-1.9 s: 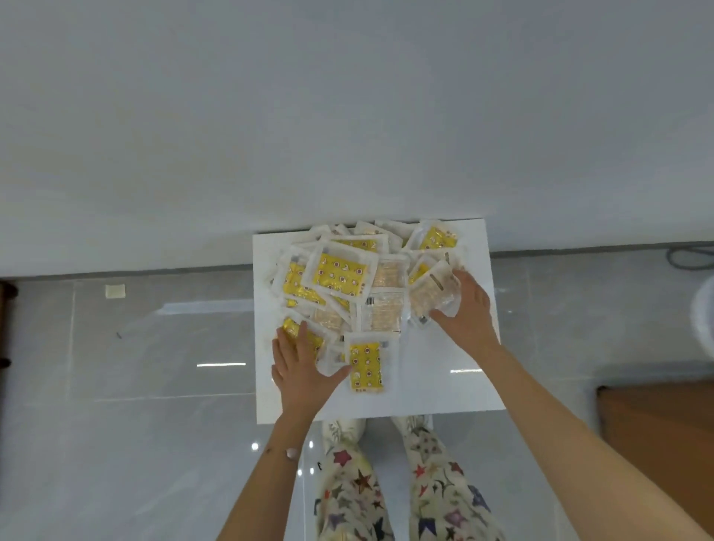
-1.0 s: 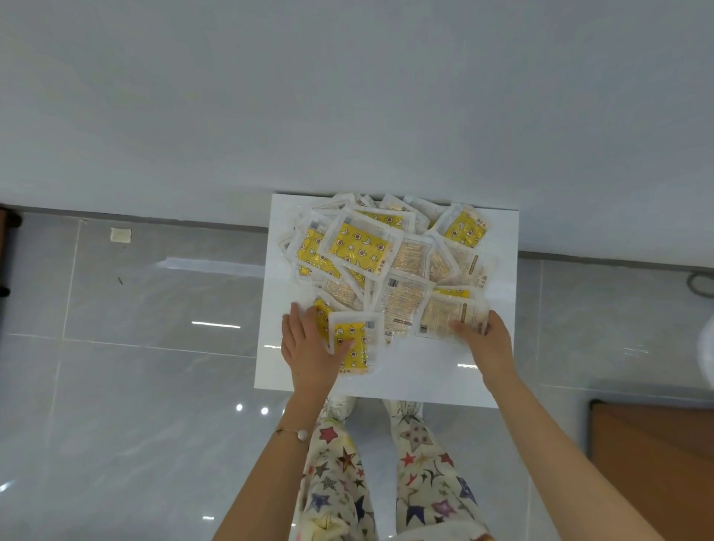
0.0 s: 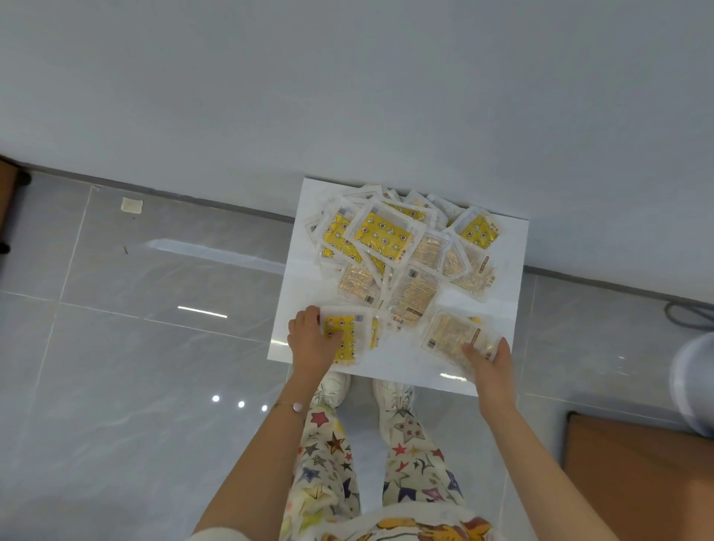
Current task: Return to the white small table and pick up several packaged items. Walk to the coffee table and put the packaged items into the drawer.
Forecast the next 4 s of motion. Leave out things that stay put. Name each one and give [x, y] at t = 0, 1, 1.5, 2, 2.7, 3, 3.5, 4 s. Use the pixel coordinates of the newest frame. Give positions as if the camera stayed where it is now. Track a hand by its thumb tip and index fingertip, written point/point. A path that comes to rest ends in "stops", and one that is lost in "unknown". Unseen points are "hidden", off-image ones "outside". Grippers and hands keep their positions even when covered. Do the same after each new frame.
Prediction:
bunch of yellow-and-white packets: [344, 337] [270, 433] outside outside outside outside outside outside
bunch of beige-and-white packets: [457, 338] [373, 335] outside outside outside outside outside outside
left hand: [340, 333]/[319, 318] [263, 431]/[257, 419] outside outside unknown
right hand: [464, 343]/[475, 332] [373, 345]/[406, 295] outside outside unknown

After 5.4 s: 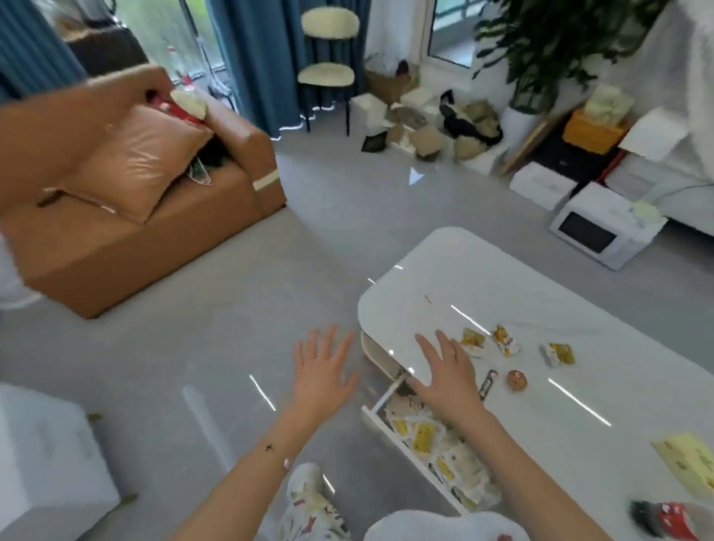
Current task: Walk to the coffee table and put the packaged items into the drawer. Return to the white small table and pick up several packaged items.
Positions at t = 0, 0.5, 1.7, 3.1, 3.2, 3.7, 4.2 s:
left hand: [357, 372]/[347, 338] [109, 356]/[83, 324] outside outside outside outside outside
right hand: [409, 371]/[420, 329] [171, 341]/[159, 297] outside outside outside outside outside

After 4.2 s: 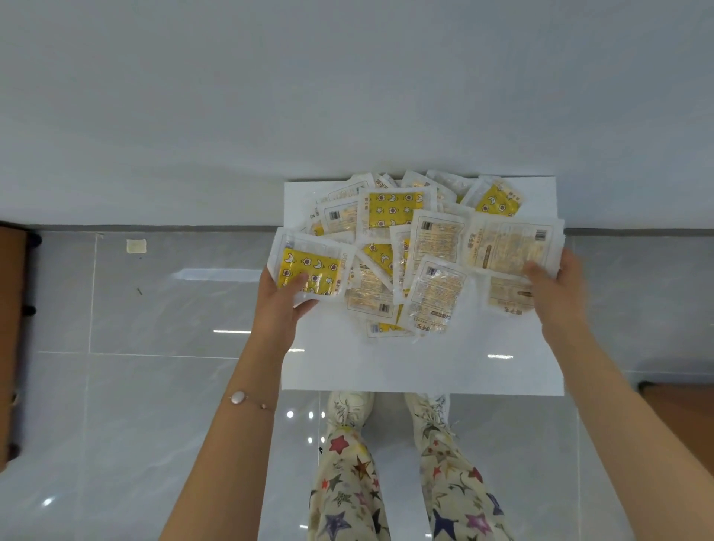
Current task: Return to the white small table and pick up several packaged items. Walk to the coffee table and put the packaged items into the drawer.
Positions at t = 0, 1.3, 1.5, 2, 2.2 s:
bunch of beige-and-white packets: [513, 259] outside outside outside outside

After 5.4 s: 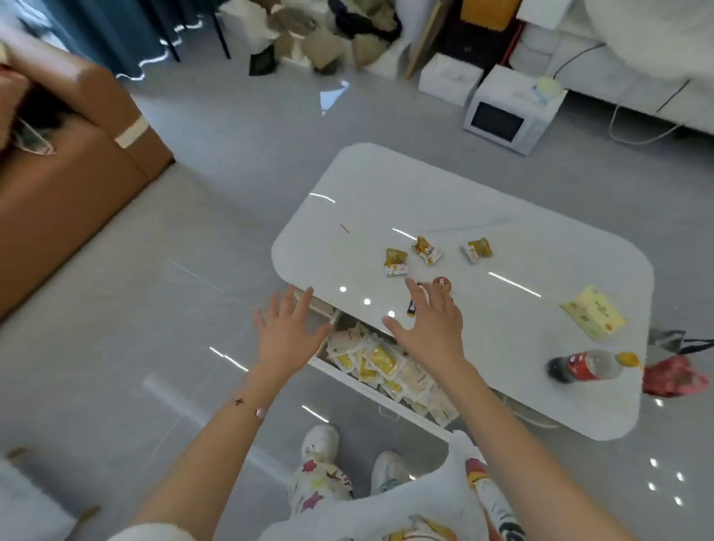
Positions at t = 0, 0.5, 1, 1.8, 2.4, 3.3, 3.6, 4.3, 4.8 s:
left hand: [328, 319]/[307, 283] [68, 326]/[24, 290] outside outside outside outside outside outside outside
right hand: [387, 312]/[411, 275] [133, 277]/[158, 224] outside outside outside outside outside outside outside

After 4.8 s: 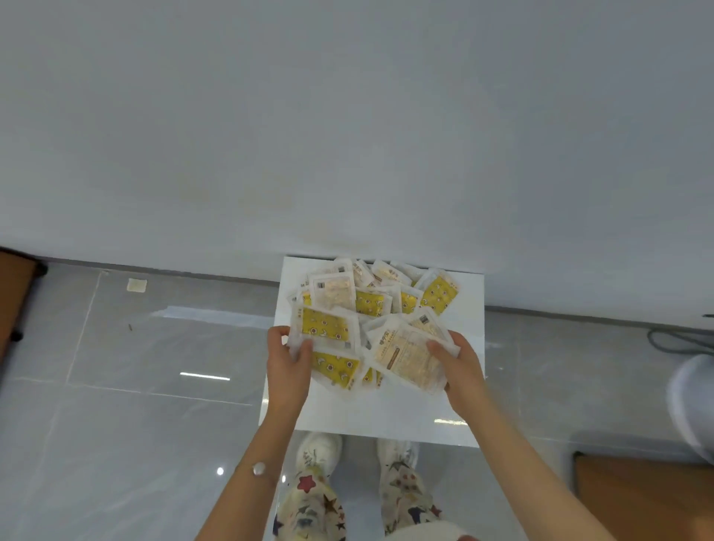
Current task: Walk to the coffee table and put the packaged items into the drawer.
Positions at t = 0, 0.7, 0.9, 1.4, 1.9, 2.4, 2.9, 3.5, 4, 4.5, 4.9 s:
bunch of yellow-and-white packets: [328, 344] outside outside hidden hidden hidden hidden outside outside outside outside
bunch of beige-and-white packets: [411, 349] [37, 480] outside outside hidden hidden hidden outside outside outside outside
left hand: [306, 338]/[295, 333] outside outside unknown
right hand: [428, 342]/[431, 331] outside/[2, 446] outside unknown

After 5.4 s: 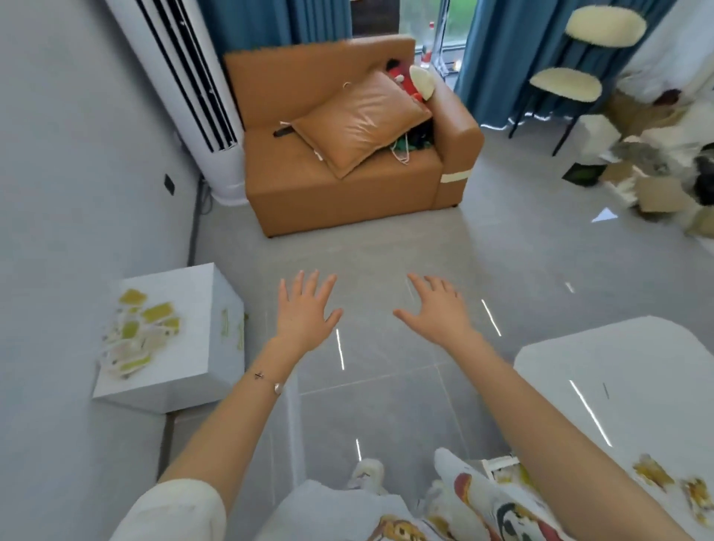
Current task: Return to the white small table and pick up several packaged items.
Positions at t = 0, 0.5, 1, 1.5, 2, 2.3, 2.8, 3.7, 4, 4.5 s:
bunch of beige-and-white packets: [123, 355] [123, 355] [123, 355] [123, 355] [123, 355] [123, 355] [137, 350] [111, 337] [102, 318] [173, 380]
bunch of yellow-and-white packets: [157, 312] [157, 312] [157, 312] [157, 312] [157, 312] [157, 312] [158, 317] [127, 284] [91, 270] [112, 360]
left hand: [341, 304]/[331, 269] [261, 251]/[245, 225] [204, 230]/[179, 222] [120, 271]/[108, 287] [107, 313]/[86, 327] [145, 334]/[126, 358] [146, 348]/[138, 364] [123, 336]/[117, 346] [116, 315]/[112, 330] [182, 382]/[176, 400]
right hand: [394, 309]/[411, 274] [305, 239]/[310, 210] [243, 197]/[235, 176] [141, 213]/[130, 201] [121, 268]/[114, 264] [139, 308]/[129, 303] [152, 315]/[152, 311] [122, 277]/[118, 280] [84, 268]/[73, 270] [94, 360]/[82, 374]

